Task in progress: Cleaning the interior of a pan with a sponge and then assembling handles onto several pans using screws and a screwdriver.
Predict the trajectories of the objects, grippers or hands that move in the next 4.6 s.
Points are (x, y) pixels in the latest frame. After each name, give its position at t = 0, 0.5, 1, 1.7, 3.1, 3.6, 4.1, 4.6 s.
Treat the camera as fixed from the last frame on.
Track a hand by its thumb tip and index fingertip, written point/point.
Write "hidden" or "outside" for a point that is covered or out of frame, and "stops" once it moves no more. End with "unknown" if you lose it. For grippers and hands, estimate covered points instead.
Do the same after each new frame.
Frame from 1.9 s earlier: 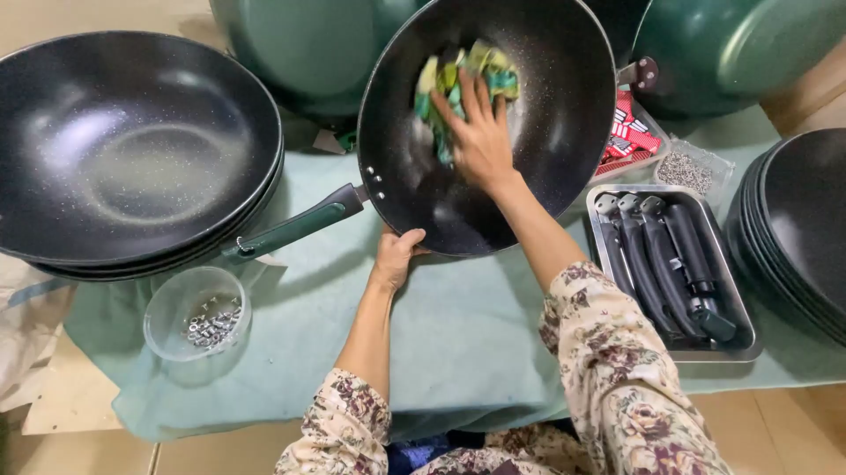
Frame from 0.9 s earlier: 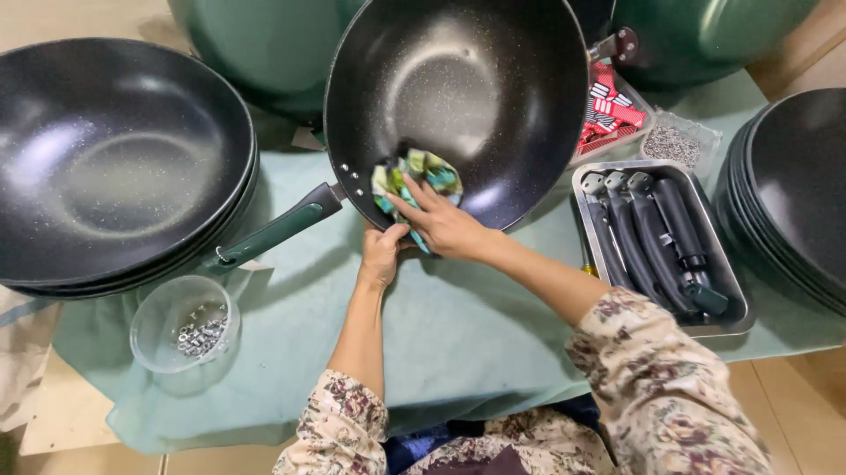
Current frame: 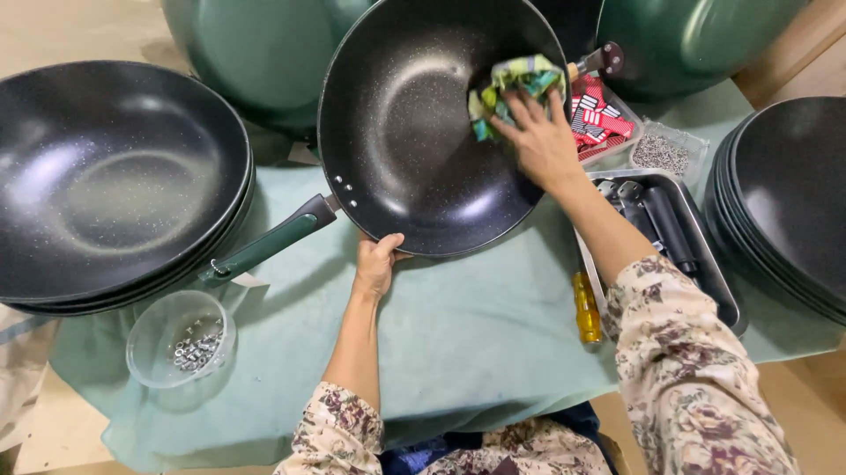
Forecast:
green patterned cloth: (516, 92) (439, 125) (347, 103) (405, 168) (293, 215) (302, 177) (364, 155) (415, 66)
left hand: (401, 235)/(400, 225) (402, 234)/(402, 224) (401, 232)/(402, 220) (403, 233)/(401, 220) (389, 229)/(385, 216) (397, 231)/(394, 215) (400, 233)/(400, 223) (397, 236)/(389, 222)
right hand: (521, 138)/(490, 116) (435, 171)/(420, 151) (334, 151)/(324, 101) (399, 214)/(379, 195) (301, 248)/(275, 247) (338, 194)/(314, 188) (377, 187)/(351, 175) (404, 116)/(399, 63)

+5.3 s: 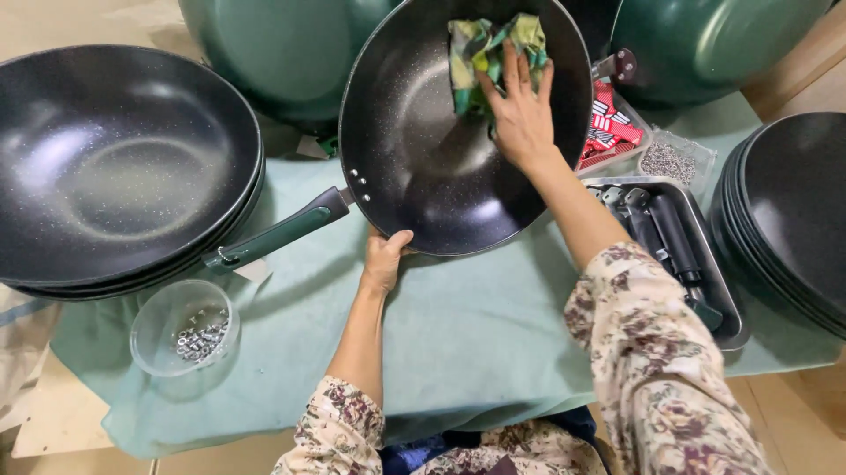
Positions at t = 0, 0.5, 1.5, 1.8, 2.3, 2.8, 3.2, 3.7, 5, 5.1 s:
green patterned cloth: (494, 58) (448, 203) (507, 84) (406, 83) (501, 84) (438, 182) (386, 171) (349, 151) (504, 55) (517, 77)
left hand: (410, 232)/(404, 214) (413, 233)/(405, 217) (411, 231)/(403, 212) (408, 229)/(400, 214) (413, 230)/(409, 216) (410, 232)/(404, 215) (400, 214)/(406, 207) (403, 227)/(395, 208) (409, 232)/(402, 213) (409, 231)/(404, 219)
right hand: (506, 111)/(477, 67) (481, 230)/(451, 219) (517, 132)/(497, 112) (423, 138)/(389, 98) (510, 127)/(490, 102) (468, 218)/(432, 197) (392, 209)/(365, 180) (371, 195)/(338, 169) (528, 87)/(505, 73) (526, 118)/(508, 94)

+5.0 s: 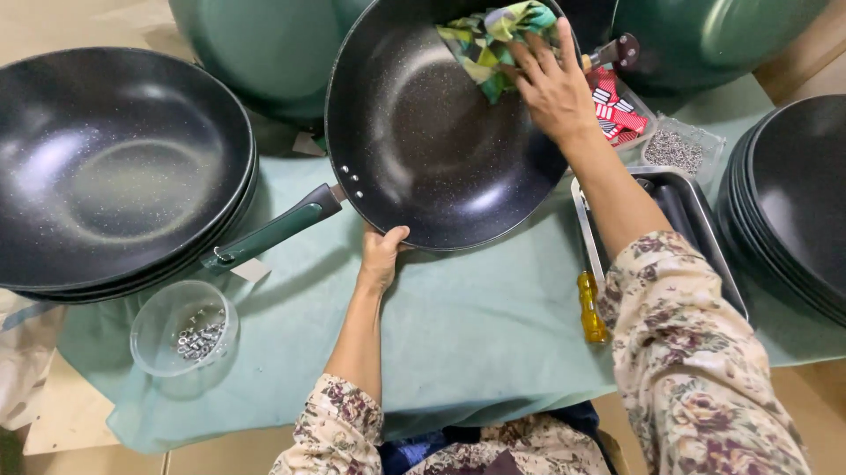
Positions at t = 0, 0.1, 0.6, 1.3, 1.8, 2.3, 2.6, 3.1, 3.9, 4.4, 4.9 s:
green patterned cloth: (500, 44) (514, 65) (454, 64) (524, 109) (439, 196) (500, 49) (368, 108) (489, 61) (511, 44) (435, 209) (433, 48)
left hand: (406, 227)/(399, 209) (406, 226)/(402, 214) (408, 229)/(401, 214) (409, 225)/(404, 216) (413, 222)/(403, 203) (416, 223)/(412, 216) (412, 224)/(408, 214) (406, 227)/(402, 215) (407, 227)/(403, 219) (410, 226)/(409, 223) (414, 224)/(409, 214)
right hand: (525, 76)/(501, 62) (524, 108)/(505, 83) (466, 114)/(439, 82) (550, 150)/(523, 130) (438, 239)/(423, 211) (494, 100)/(481, 61) (372, 173)/(345, 126) (503, 120)/(474, 76) (536, 81)/(512, 67) (446, 244)/(423, 224) (418, 97)/(409, 55)

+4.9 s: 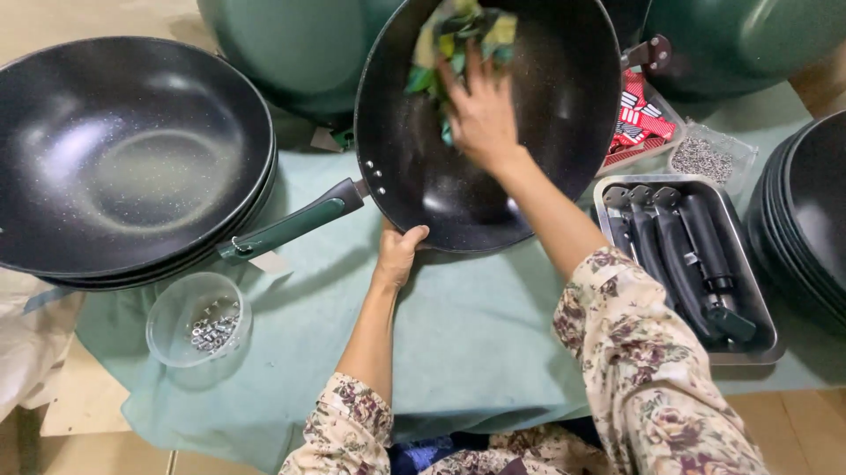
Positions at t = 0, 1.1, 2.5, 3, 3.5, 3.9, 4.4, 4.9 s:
green patterned cloth: (460, 50) (398, 182) (456, 175) (414, 105) (563, 66) (499, 223) (565, 230) (575, 254)
left hand: (432, 229)/(427, 218) (426, 223)/(424, 210) (428, 233)/(417, 214) (429, 230)/(419, 212) (426, 229)/(419, 215) (427, 231)/(414, 209) stops
right hand: (441, 100)/(435, 57) (400, 206)/(390, 189) (473, 212)/(452, 194) (426, 165)/(405, 127) (593, 103)/(567, 89) (519, 256)/(500, 244) (580, 262)/(585, 257) (572, 186)/(600, 151)

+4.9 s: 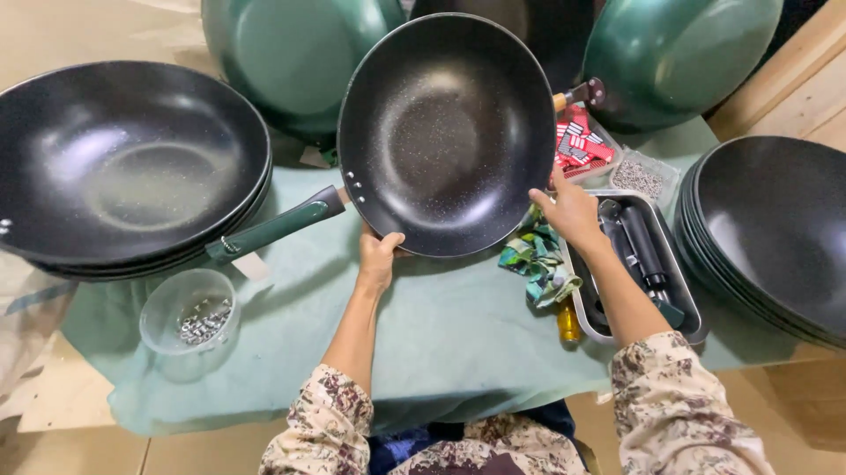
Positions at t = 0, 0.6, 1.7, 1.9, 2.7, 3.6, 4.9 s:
black wok with dark green handle: (447, 135) (385, 100) (101, 156) (95, 161) (114, 164) (196, 161) (196, 161)
handleless wok, green outside and black inside: (780, 227) (780, 227) (780, 227) (780, 227) (780, 227) (780, 227) outside
left hand: (403, 235)/(388, 213) (309, 209)/(289, 180) (20, 225)/outside (7, 224)/outside outside (508, 203)/(538, 192) (718, 222)/(695, 198)
right hand: (528, 192)/(551, 164) (512, 160)/(527, 120) (253, 240)/(233, 182) (244, 242)/(226, 184) (244, 249)/(233, 190) (691, 245)/(691, 221) outside

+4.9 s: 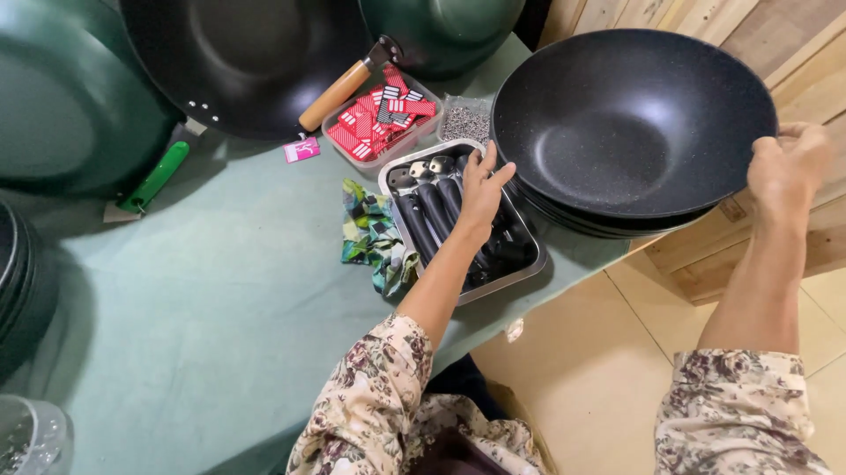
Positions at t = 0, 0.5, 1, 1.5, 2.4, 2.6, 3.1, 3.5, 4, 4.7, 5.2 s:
green patterned cloth: (375, 240) (375, 240) (375, 240) (375, 240) (375, 240) (375, 240) (375, 240) (375, 240) (380, 229) (347, 287) (329, 307)
handleless wok, green outside and black inside: (632, 124) (535, 97) (335, 179) (312, 190) (80, 260) (150, 255) (221, 249) (237, 234) (257, 231) (256, 231) (261, 228)
left hand: (509, 163)/(493, 143) (401, 175)/(383, 141) (284, 282)/(277, 266) (377, 312)/(357, 279) (89, 355)/(120, 323) (109, 328)/(136, 298) (131, 316)/(160, 296) (149, 316)/(167, 301) (163, 299)/(185, 284) (167, 285)/(193, 271) (178, 293)/(191, 284)
right hand: (764, 143)/(774, 131) (681, 102)/(702, 72) (456, 136)/(453, 114) (413, 127)/(407, 102) (339, 259)/(338, 236) (352, 257)/(350, 242) (351, 263)/(349, 247) (352, 263)/(351, 251) (381, 258)/(372, 258) (332, 309)/(329, 304) (304, 332)/(297, 322)

